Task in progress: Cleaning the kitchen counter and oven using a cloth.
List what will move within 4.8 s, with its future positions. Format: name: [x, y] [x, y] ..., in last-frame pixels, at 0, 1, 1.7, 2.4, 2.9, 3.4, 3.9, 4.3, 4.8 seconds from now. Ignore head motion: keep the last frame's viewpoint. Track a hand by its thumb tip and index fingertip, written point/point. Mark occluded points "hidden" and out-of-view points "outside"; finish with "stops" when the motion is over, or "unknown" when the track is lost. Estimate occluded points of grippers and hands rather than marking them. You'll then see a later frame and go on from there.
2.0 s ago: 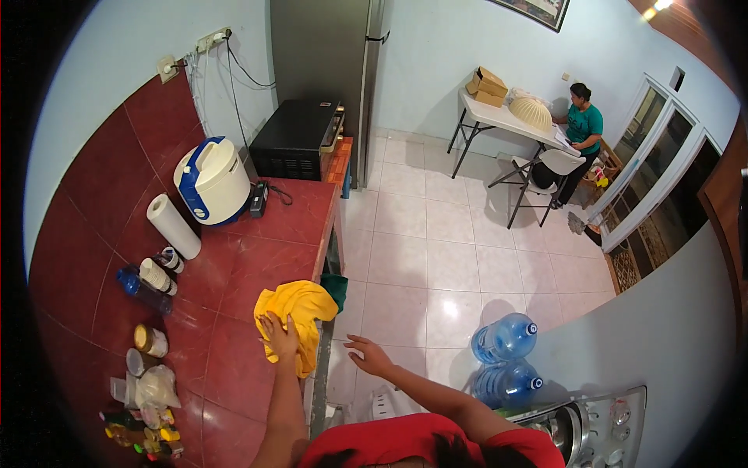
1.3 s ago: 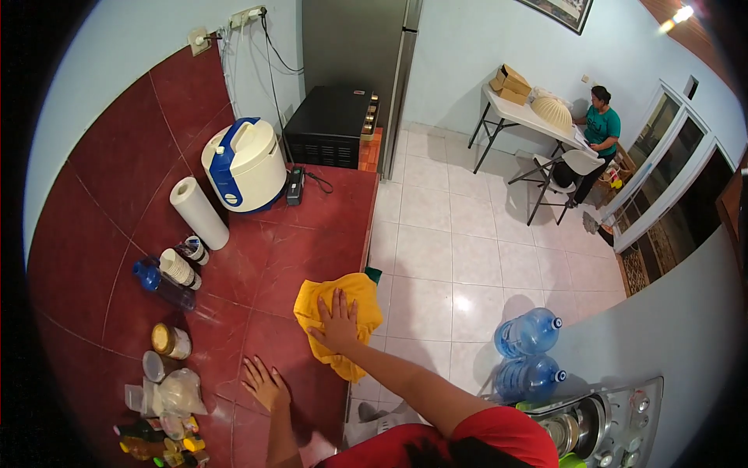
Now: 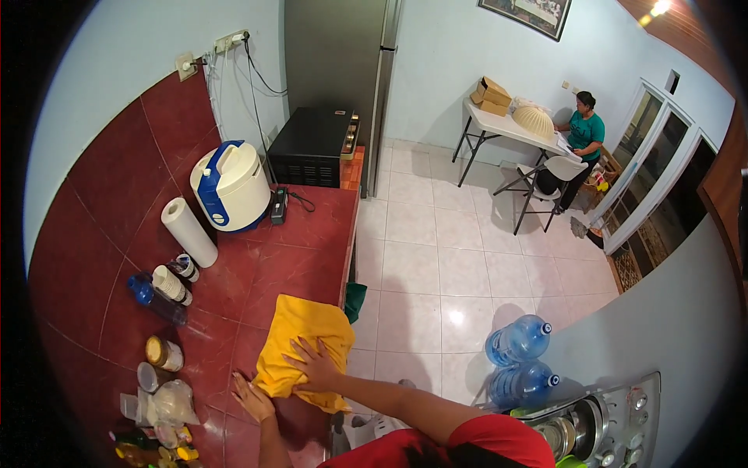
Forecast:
yellow cloth: [306, 345] [310, 311] [339, 221] [321, 265] [320, 317] [327, 352] [361, 356] [388, 361] [403, 423]
left hand: [250, 383]/[237, 373] [251, 356]/[237, 346] [276, 320]/[260, 309] [271, 318]/[257, 308] [277, 315]/[263, 302] [309, 364]/[299, 347] [333, 344]/[334, 334] [363, 348]/[385, 335] [375, 407]/[380, 396]
right hand: [295, 390]/[284, 355] [301, 334]/[298, 309] [328, 226]/[335, 209] [306, 292]/[311, 267] [313, 357]/[311, 328] [333, 390]/[326, 363] [363, 367]/[361, 350] [407, 362]/[392, 352] [432, 412]/[418, 409]

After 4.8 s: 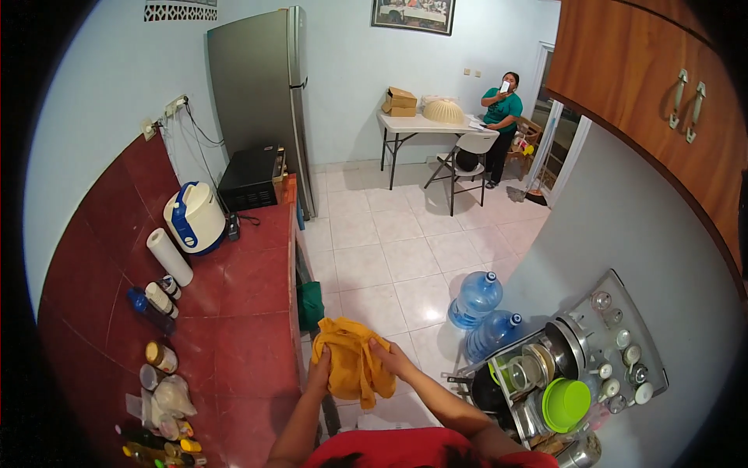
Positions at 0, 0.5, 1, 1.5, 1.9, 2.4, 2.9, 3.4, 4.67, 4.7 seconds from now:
yellow cloth: [354, 359] [388, 394] [392, 420] [402, 428] [416, 412] [441, 416] [418, 437] outside [273, 460] [275, 461]
left hand: [324, 346]/[331, 342] [328, 381]/[337, 377] [395, 408]/[391, 405] [400, 425]/[402, 413] [380, 412]/[386, 401] [402, 416]/[401, 406] [409, 426]/[399, 426] [370, 462]/[373, 446] outside outside
right hand: [371, 339]/[363, 344] [443, 374]/[436, 381] [432, 400]/[440, 374] [426, 421]/[417, 408] [462, 401]/[455, 392] [485, 396]/[480, 388] [461, 419]/[462, 412] [421, 419]/[416, 417] outside/[260, 436] outside/[261, 439]

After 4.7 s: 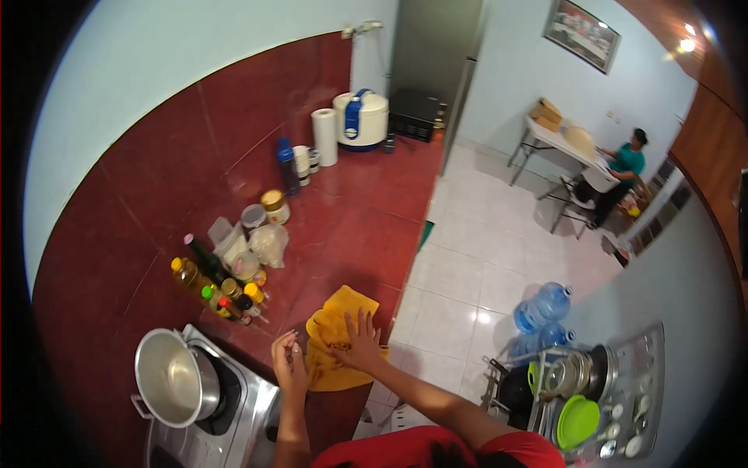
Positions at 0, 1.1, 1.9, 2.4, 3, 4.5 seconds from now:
yellow cloth: [341, 339] [363, 266] [394, 199] [392, 220] [415, 170] [411, 171]
left hand: [295, 343]/[295, 336] [322, 310]/[302, 298] [318, 316]/[300, 305] [349, 225]/[338, 215] [380, 193]/[369, 186] [379, 193]/[371, 187]
right hand: [330, 350]/[342, 313] [360, 275]/[359, 250] [391, 204]/[395, 184] [398, 234]/[389, 213] [417, 172]/[417, 159] [411, 174]/[410, 159]

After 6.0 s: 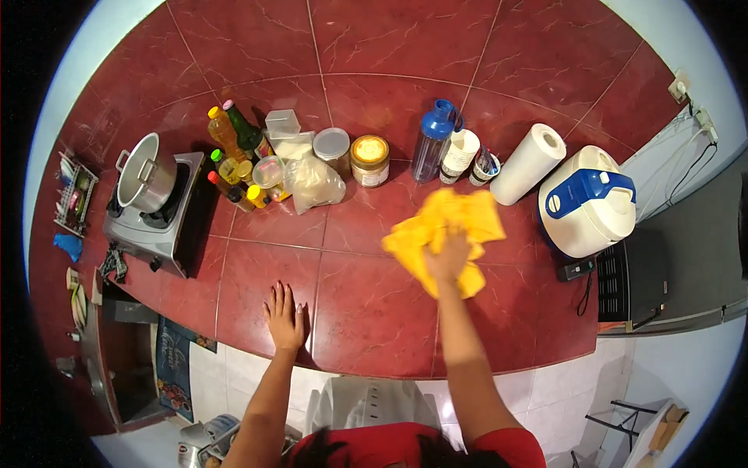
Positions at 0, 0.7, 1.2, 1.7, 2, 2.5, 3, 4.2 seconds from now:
yellow cloth: [444, 238] [489, 269] [367, 324] [493, 309] [365, 294] [371, 268] [483, 270] [467, 321]
right hand: [424, 249]/[445, 224] [482, 270]/[507, 253] [369, 348]/[367, 316] [473, 306]/[502, 297] [347, 317]/[366, 282] [351, 259]/[355, 230] [476, 248]/[500, 233] [479, 307]/[497, 293]

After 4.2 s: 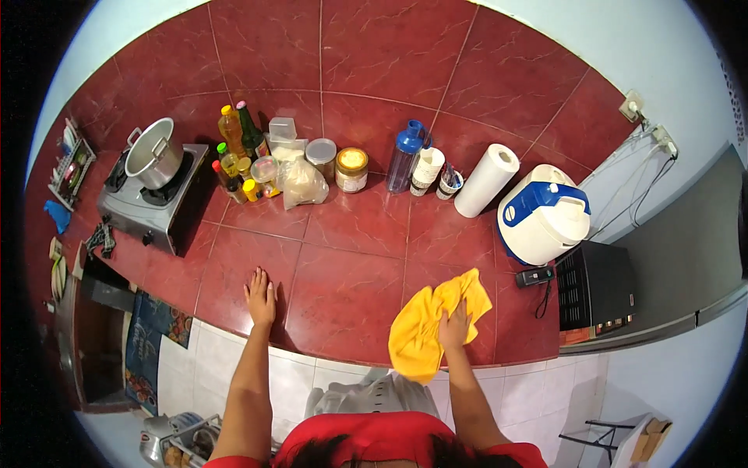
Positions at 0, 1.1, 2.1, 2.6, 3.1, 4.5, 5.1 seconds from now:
yellow cloth: [432, 321] [420, 276] [453, 309] [456, 371] [402, 400] [598, 406] [610, 365]
left hand: [270, 284]/[262, 269] [337, 279]/[334, 263] [338, 291]/[330, 265] [299, 359]/[309, 349] [358, 378]/[363, 368] [614, 399]/[611, 393] [648, 356]/[641, 354]
right hand: [443, 308]/[461, 297] [396, 271]/[416, 242] [452, 297]/[476, 280] [439, 381]/[459, 368] [426, 432]/[423, 415] [576, 414]/[586, 401] [598, 380]/[599, 378]

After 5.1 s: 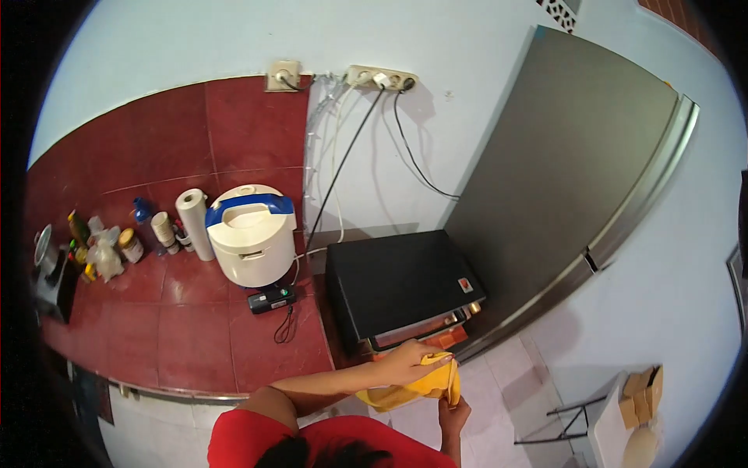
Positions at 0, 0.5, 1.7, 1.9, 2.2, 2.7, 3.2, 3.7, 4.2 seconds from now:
yellow cloth: [421, 381] [446, 353] [439, 353] [439, 366] [440, 378] [428, 375] [379, 425] [335, 418] [333, 412]
left hand: [447, 361]/[447, 359] [454, 305]/[460, 316] [430, 356]/[427, 357] [427, 357]/[423, 366] [435, 370]/[428, 382] [428, 386]/[417, 395] [364, 401]/[358, 411] [264, 386]/[267, 404] [279, 371]/[280, 386]
right hand: [444, 399]/[445, 395] [429, 384]/[428, 359] [458, 353]/[446, 348] [455, 366]/[449, 356] [448, 378]/[447, 366] [426, 395]/[438, 378] [398, 399]/[395, 392] [379, 390]/[376, 387] [384, 372]/[396, 364]

